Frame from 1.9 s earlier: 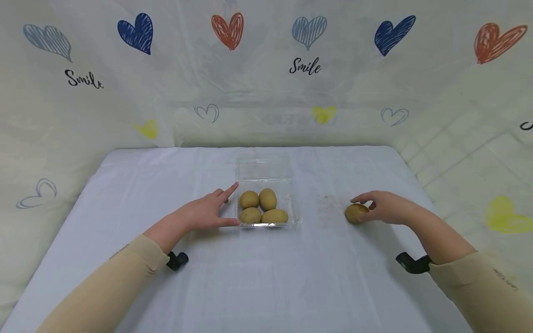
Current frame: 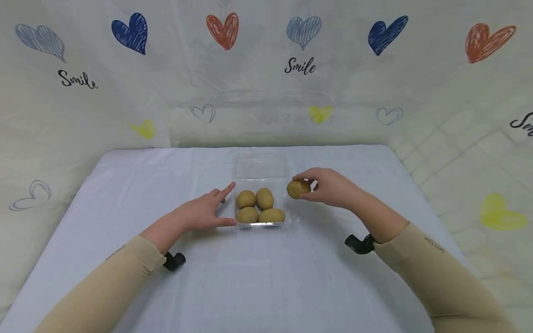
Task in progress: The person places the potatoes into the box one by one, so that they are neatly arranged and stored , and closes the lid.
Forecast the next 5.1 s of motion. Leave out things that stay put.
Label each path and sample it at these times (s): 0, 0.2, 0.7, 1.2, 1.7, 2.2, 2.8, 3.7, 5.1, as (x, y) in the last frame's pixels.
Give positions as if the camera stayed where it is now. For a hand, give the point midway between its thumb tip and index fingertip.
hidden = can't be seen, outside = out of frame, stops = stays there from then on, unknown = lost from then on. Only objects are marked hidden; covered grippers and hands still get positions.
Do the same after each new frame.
yellow-brown potato: (298, 189) (291, 190) (283, 194) stops
right hand: (305, 190) (298, 191) (288, 196) (288, 198) (288, 198) (287, 200) (289, 194) (287, 199) (295, 178)

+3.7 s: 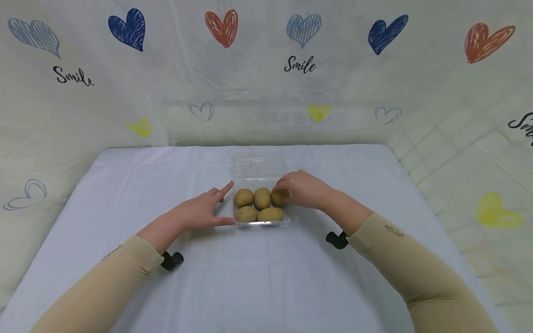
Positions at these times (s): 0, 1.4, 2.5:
left hand: (241, 202) (236, 179) unknown
right hand: (286, 199) (294, 178) unknown

